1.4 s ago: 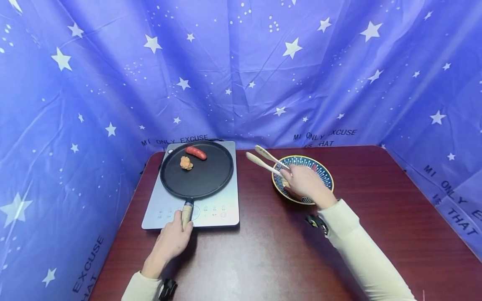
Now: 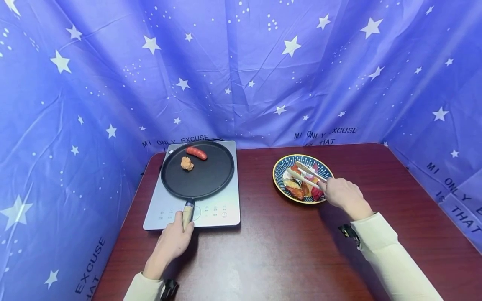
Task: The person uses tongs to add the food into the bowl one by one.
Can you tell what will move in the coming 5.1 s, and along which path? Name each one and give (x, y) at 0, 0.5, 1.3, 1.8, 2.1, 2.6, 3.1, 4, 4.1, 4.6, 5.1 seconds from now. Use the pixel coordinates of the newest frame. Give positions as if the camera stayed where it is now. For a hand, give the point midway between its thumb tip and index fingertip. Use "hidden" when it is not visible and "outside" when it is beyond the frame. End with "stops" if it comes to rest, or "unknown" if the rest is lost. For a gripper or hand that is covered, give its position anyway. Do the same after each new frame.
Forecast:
cream kitchen tongs: (308, 176) (308, 176) (322, 179) (334, 185) (336, 186) (327, 180) (329, 176) (317, 173) (317, 172) (318, 173) (321, 172)
purple and white onion slice: (314, 168) (314, 168) (314, 168) (314, 168) (314, 168) (309, 165) (311, 162) (302, 162) stops
right hand: (331, 190) (333, 189) (351, 194) (363, 203) (366, 205) (355, 194) (358, 192) (337, 190) (338, 190) (342, 188) (346, 188)

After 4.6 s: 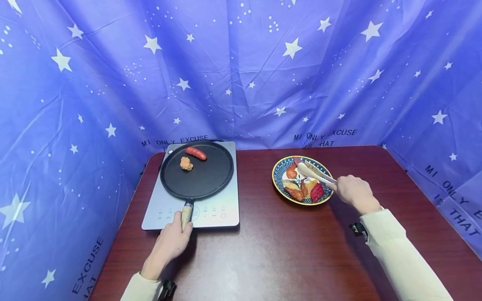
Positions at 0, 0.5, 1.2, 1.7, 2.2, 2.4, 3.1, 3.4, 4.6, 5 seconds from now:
cream kitchen tongs: (318, 174) (321, 173) (315, 166) (298, 164) (270, 164) (258, 167) (233, 174) (225, 178) (215, 182) (210, 182)
purple and white onion slice: (300, 165) (303, 163) (295, 154) (274, 151) (245, 153) (233, 157) (208, 168) (203, 174) (193, 180) (189, 179)
right hand: (341, 189) (346, 190) (344, 184) (326, 182) (298, 181) (286, 182) (259, 185) (251, 188) (239, 191) (236, 191)

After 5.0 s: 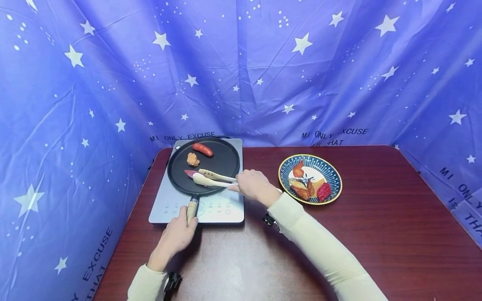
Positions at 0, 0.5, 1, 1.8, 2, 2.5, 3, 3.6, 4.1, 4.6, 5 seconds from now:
cream kitchen tongs: (216, 179) (212, 177) (209, 175) (206, 171) (205, 171) (204, 170) (203, 168) (208, 168) (245, 170) (285, 180) (310, 188)
purple and white onion slice: (195, 176) (192, 173) (189, 171) (187, 168) stops
right hand: (241, 189) (236, 187) (233, 184) (228, 182) (228, 181) (226, 179) (225, 178) (232, 178) (270, 182) (308, 195) (333, 202)

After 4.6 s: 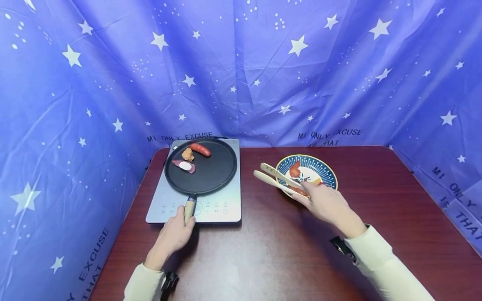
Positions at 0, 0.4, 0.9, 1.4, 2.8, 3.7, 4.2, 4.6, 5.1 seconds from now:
cream kitchen tongs: (282, 180) (306, 187) (315, 193) (316, 193) (322, 186) (326, 180) (322, 177) (320, 173) (320, 172)
brown roasted chicken wing: (297, 191) (297, 191) (297, 191) (298, 190) (301, 180) (307, 173) (303, 169) (300, 164) (300, 163)
right hand: (304, 194) (328, 201) (337, 204) (341, 208) (349, 201) (350, 195) (347, 194) (345, 192) (346, 191)

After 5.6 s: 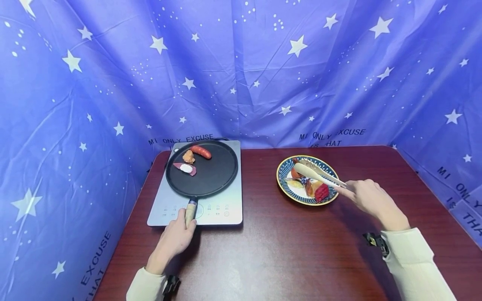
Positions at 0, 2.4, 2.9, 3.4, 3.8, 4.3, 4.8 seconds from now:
cream kitchen tongs: (322, 175) (259, 161) (241, 165) (235, 167) (235, 166) (237, 159) (234, 155)
brown roasted chicken wing: (302, 166) (235, 155) (221, 162) (219, 167) (219, 164) (222, 157) (221, 154)
right hand: (348, 193) (286, 175) (268, 179) (260, 178) (258, 175) (258, 169) (255, 165)

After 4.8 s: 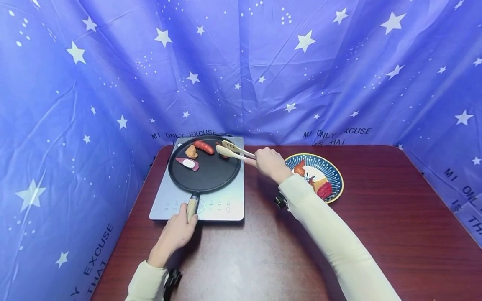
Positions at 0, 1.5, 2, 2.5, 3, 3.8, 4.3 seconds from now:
cream kitchen tongs: (237, 152) (227, 146) (224, 145) (228, 143) (270, 145) (307, 165) (313, 173)
brown roasted chicken wing: (224, 150) (216, 147) stops
right hand: (258, 163) (247, 156) (243, 155) (249, 154) (293, 158) (332, 175) (337, 186)

